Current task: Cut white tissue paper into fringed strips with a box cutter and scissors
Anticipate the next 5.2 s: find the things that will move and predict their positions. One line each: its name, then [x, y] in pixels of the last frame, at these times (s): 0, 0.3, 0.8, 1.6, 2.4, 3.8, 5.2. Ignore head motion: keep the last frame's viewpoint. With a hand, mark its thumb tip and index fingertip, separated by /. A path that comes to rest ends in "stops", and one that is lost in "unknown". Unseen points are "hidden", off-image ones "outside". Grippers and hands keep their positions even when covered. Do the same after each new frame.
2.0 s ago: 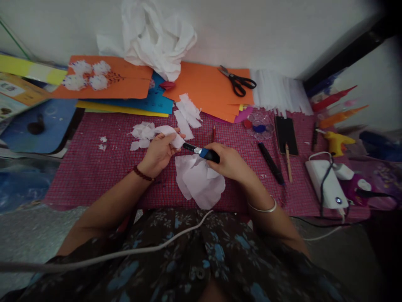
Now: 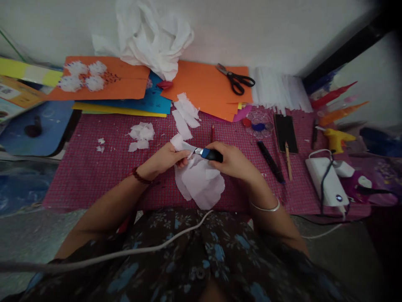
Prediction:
white tissue paper strip: [182, 145] [182, 145] [181, 145] [181, 144] [180, 142] [186, 146] [189, 152]
left hand: [191, 153]/[187, 161] [189, 152]/[186, 161] [192, 153]/[188, 157] [194, 156]/[186, 159] [190, 141]/[188, 142] [192, 142]/[193, 154] [197, 166]/[193, 166]

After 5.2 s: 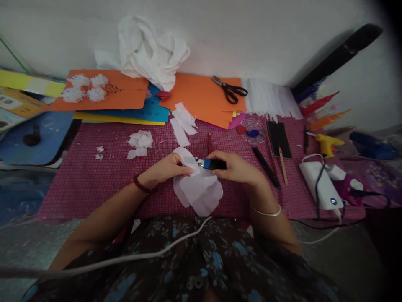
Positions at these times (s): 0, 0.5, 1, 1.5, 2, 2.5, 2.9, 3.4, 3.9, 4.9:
left hand: [194, 172]/[191, 173] [197, 174]/[200, 159] [181, 142]/[188, 152] [194, 154]/[192, 166] [189, 164]/[186, 175] [193, 165]/[190, 173] [193, 167]/[188, 172] [193, 168]/[188, 172] [192, 155]/[191, 172] [193, 168]/[187, 180]

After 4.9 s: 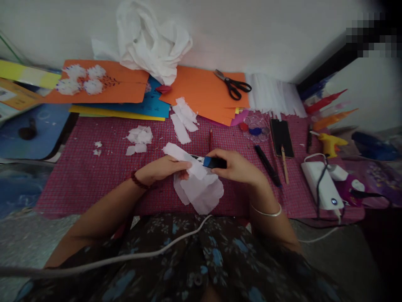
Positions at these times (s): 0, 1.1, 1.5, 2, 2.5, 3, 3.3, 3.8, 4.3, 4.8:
left hand: [193, 165]/[187, 177] [196, 166]/[188, 175] [196, 159]/[188, 176] [197, 163]/[186, 181] [193, 154]/[187, 168] [194, 160]/[187, 171] [195, 162]/[186, 173] [197, 163]/[187, 172] [193, 154]/[185, 165] [192, 155]/[185, 165]

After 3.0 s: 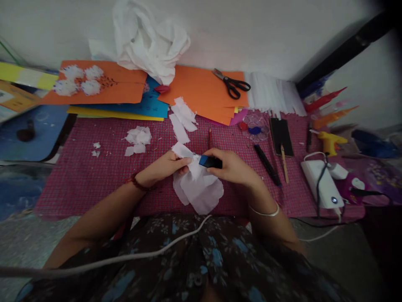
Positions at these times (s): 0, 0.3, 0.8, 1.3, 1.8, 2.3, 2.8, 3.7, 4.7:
black and blue box cutter: [207, 161] [207, 161] [208, 160] [207, 159] [210, 157] [212, 156] [213, 153] [228, 145] [228, 141]
white tissue paper strip: [189, 159] [190, 159] [190, 161] [192, 162] [191, 161] [192, 161] [193, 163] [183, 152] [162, 142]
left hand: [193, 160]/[186, 172] [194, 162]/[185, 173] [196, 164]/[186, 172] [191, 155]/[184, 165] [191, 155]/[184, 165] [192, 158]/[185, 166] [193, 159]/[187, 168] [182, 154]/[182, 152] [163, 133]/[158, 126]
right hand: [209, 170]/[202, 161] [210, 169]/[202, 161] [209, 169]/[201, 160] [210, 167]/[202, 159] [212, 167]/[205, 158] [213, 167]/[205, 157] [214, 163]/[208, 154] [228, 152]/[224, 143] [229, 148]/[226, 140]

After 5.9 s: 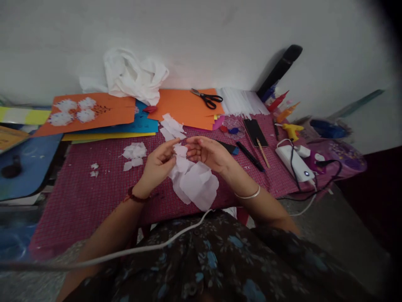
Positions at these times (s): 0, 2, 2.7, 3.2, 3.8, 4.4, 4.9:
black-handled scissors: [206, 98] [205, 99] [204, 118] [160, 160] [147, 161] [147, 159] [152, 165]
white tissue paper strip: [181, 157] hidden [123, 156] [115, 166] [111, 166] [114, 162] [110, 162]
right hand: [194, 141]/[189, 142] [216, 104]/[215, 98] [199, 126]/[190, 107] [165, 170]/[151, 157] [149, 172]/[138, 159] [149, 170]/[140, 158] [154, 173]/[151, 172]

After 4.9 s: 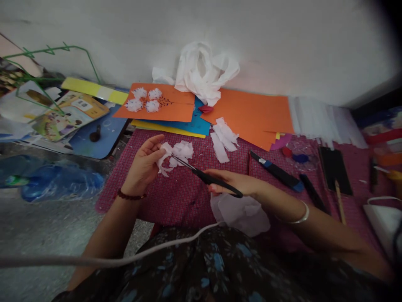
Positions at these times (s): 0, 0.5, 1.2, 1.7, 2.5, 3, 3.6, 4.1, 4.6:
black-handled scissors: [202, 175] [194, 168] [198, 165] [212, 181] [210, 171] [202, 156] [216, 158] [234, 173] [244, 176]
white tissue paper strip: [165, 158] [163, 158] [169, 162] [163, 173] [158, 180] [167, 174] [177, 168] [179, 172] [184, 186]
left hand: [167, 152]/[163, 138] [166, 152]/[162, 139] [174, 155]/[170, 144] [166, 165]/[161, 155] [166, 171]/[161, 165] [179, 169]/[176, 163] [194, 163]/[193, 157] [181, 167]/[174, 135] [192, 180]/[179, 145]
right hand: [206, 190]/[197, 180] [193, 180]/[189, 172] [199, 173]/[197, 168] [222, 185]/[211, 174] [221, 177]/[212, 162] [215, 164]/[207, 145] [227, 168]/[222, 149] [246, 181]/[235, 167] [196, 177]/[193, 172]

